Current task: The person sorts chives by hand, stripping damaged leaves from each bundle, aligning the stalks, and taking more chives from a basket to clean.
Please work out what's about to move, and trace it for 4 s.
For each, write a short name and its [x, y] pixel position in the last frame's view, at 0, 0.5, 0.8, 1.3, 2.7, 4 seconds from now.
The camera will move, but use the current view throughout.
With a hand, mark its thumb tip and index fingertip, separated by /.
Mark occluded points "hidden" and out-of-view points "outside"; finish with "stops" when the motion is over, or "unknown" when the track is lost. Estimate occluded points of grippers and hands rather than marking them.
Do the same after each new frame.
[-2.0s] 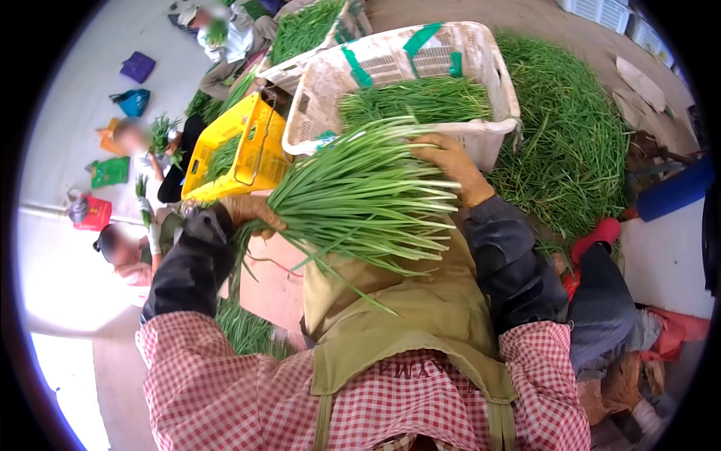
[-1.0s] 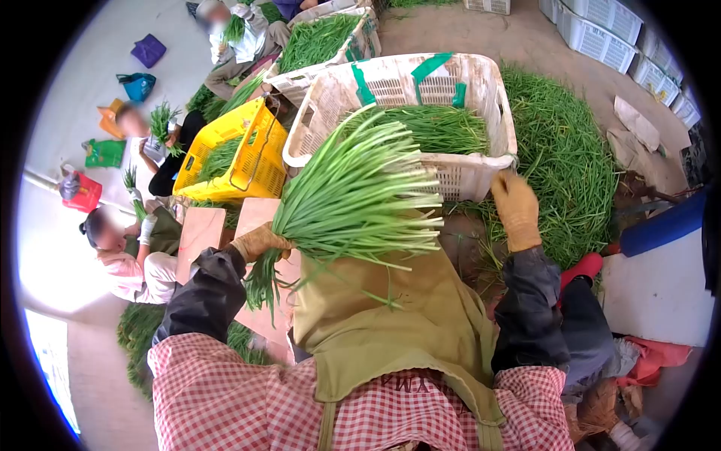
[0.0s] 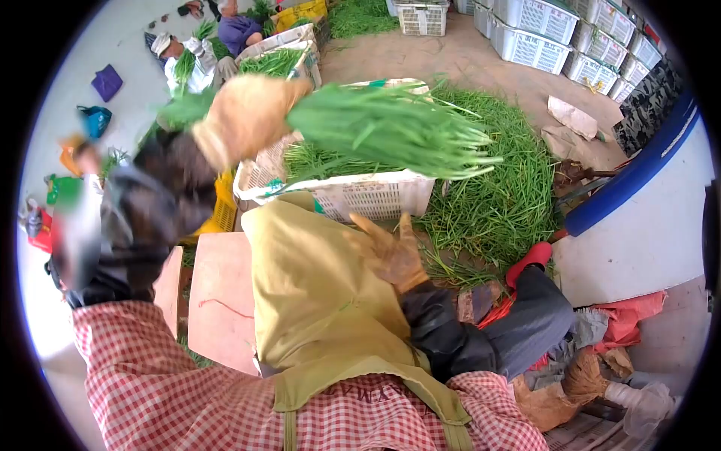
bunch of green chives: [377, 130] [304, 253] [310, 246] [310, 245] [306, 236] [353, 279]
left hand: [304, 118]/[298, 96] [233, 272]/[253, 247] [243, 274]/[261, 250] [247, 271]/[263, 250] [261, 288]/[253, 249] [266, 277]/[279, 240]
right hand: [408, 213]/[355, 220] [417, 173]/[417, 182] [451, 169]/[440, 181] [357, 183]/[363, 174] [402, 177]/[403, 177] [418, 175]/[384, 167]

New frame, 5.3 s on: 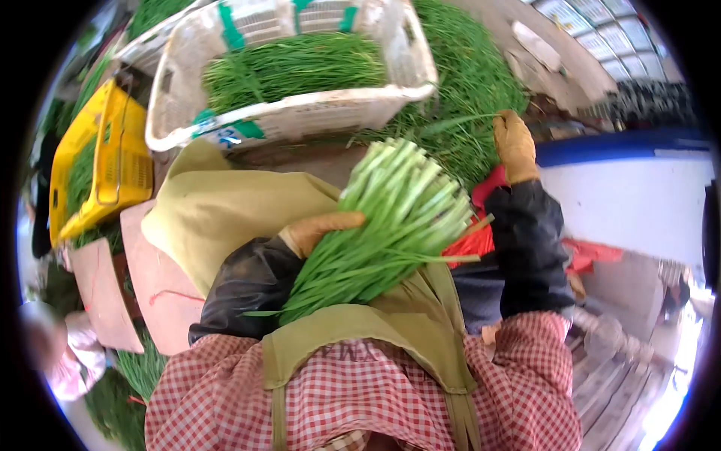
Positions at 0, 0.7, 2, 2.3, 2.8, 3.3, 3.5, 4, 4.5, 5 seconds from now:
bunch of green chives: [377, 231] [390, 240] [383, 256] [387, 255] [379, 242] [398, 248] [395, 249] [400, 247] outside [316, 75]
left hand: [353, 214]/[378, 224] [361, 207]/[384, 217] [388, 241]/[401, 244] [395, 245]/[402, 246] [357, 231]/[374, 239] [391, 244]/[402, 255] [393, 228]/[401, 239] [394, 250]/[402, 216] [312, 75]/[362, 72] [302, 143]/[341, 138]
right hand: [495, 113]/[500, 114] [523, 203]/[490, 176] [452, 130]/[450, 133] [457, 141]/[449, 131] [539, 133]/[543, 132] [468, 188]/[438, 157] [459, 180]/[428, 154] [483, 157]/[469, 152] [333, 73]/[305, 65] [333, 104]/[319, 146]

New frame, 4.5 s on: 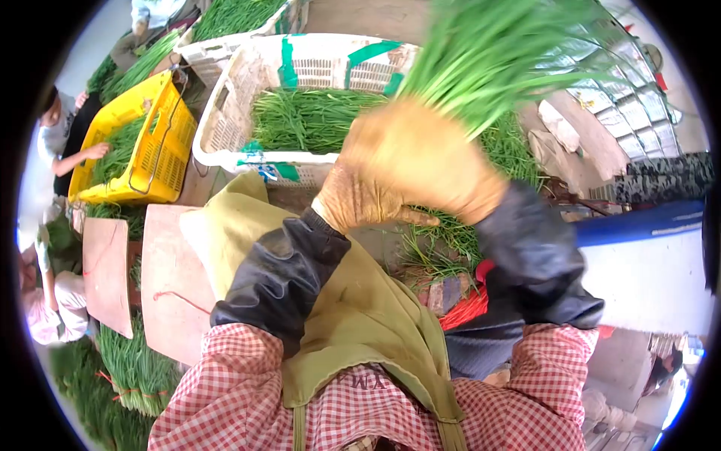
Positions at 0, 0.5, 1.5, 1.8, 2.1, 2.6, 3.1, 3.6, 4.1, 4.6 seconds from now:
bunch of green chives: [484, 62] [362, 142] [355, 149] [356, 143] [359, 162] [365, 165] [368, 172] [366, 171] [369, 169] [383, 171]
left hand: [366, 150]/[403, 153] [337, 199]/[371, 202] [368, 227]/[375, 222] [371, 222]/[378, 224] [369, 216]/[379, 222] [359, 209]/[380, 217] [363, 199]/[385, 209] [362, 202]/[382, 211] [373, 240]/[380, 233] [331, 252]/[343, 231]
right hand: [385, 157]/[366, 145] [373, 174]/[354, 206] [324, 202]/[324, 199] [321, 202]/[317, 195] [374, 211]/[365, 214] [378, 232]/[368, 227] [381, 280]/[374, 256] [404, 285]/[400, 262] [381, 194]/[362, 191] [391, 199]/[379, 179]

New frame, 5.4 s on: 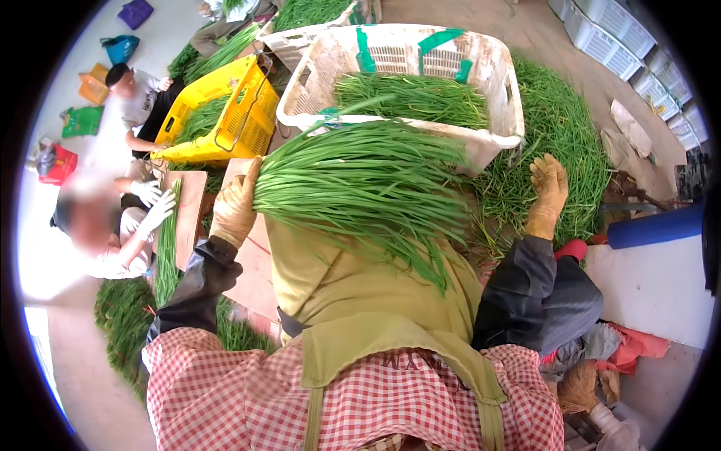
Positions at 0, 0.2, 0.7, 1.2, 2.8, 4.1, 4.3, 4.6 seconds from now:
bunch of green chives: [355, 180] [349, 183] [327, 177] [329, 171] [357, 122] [326, 178] [374, 195] [380, 213]
left hand: [249, 192]/[256, 157] [255, 193]/[261, 157] [264, 194]/[276, 160] [268, 191]/[283, 157] [293, 177]/[300, 154] [239, 138]/[264, 107] [296, 107]/[352, 100] [353, 119]/[413, 114]
right hand: [548, 164]/[541, 159] [440, 138]/[433, 148] [322, 142]/[342, 168] [304, 172]/[311, 181] [378, 142]/[352, 107] [521, 125]/[532, 119] [446, 32]/[424, 11] [387, 157]/[344, 167]

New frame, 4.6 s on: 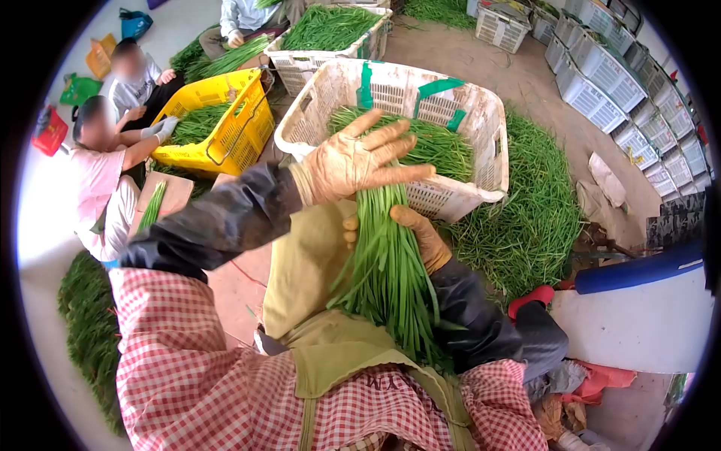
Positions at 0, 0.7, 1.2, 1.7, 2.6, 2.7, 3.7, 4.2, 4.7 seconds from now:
bunch of green chives: [385, 259] [376, 196] [293, 215] [146, 269] [240, 267] [242, 262] hidden hidden hidden
white plastic basket with green tape: [397, 138] [397, 138] [397, 138] [397, 138] [397, 138] [397, 138] [413, 144] [418, 149] [422, 152]
left hand: [369, 167]/[428, 174] [361, 213]/[376, 173] [209, 254]/[278, 238] [126, 279]/[129, 254] [222, 263]/[211, 246] [225, 262]/[212, 243] [438, 155]/[440, 128] [434, 181]/[440, 163] [429, 145]/[429, 127]
right hand: [401, 211]/[352, 211] [318, 139]/[337, 122] [347, 62]/[347, 73] [250, 205]/[259, 205] [254, 266]/[261, 265] [256, 270]/[259, 270] [475, 190]/[480, 188] stops

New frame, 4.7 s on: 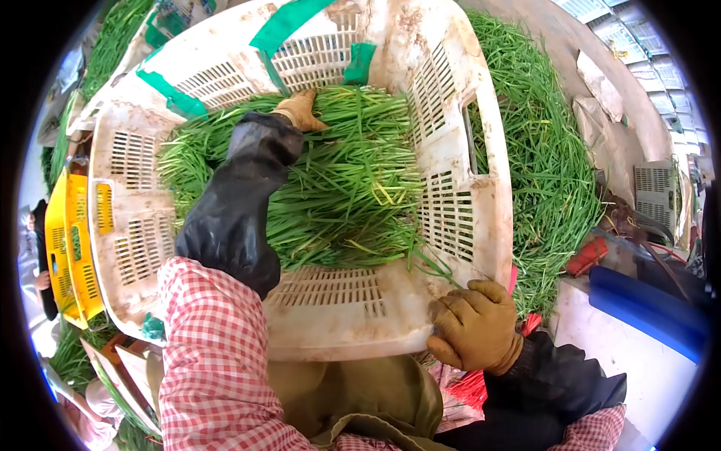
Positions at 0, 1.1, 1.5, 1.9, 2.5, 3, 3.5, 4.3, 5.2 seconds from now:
bunch of green chives: [310, 110] [299, 98] [279, 107] [288, 130] [261, 89] hidden outside [371, 440] [374, 396]
white plastic basket with green tape: [304, 178] [282, 183] [246, 164] stops
left hand: [321, 127]/[313, 88] [293, 144]/[295, 121] [268, 144]/[286, 127] [305, 162]/[292, 114] [276, 120]/[226, 39] unknown
right hand: [426, 337]/[440, 309] [428, 335]/[438, 308] [374, 121]/[369, 129] [390, 75]/[367, 75] [313, 42]/[346, 38] unknown

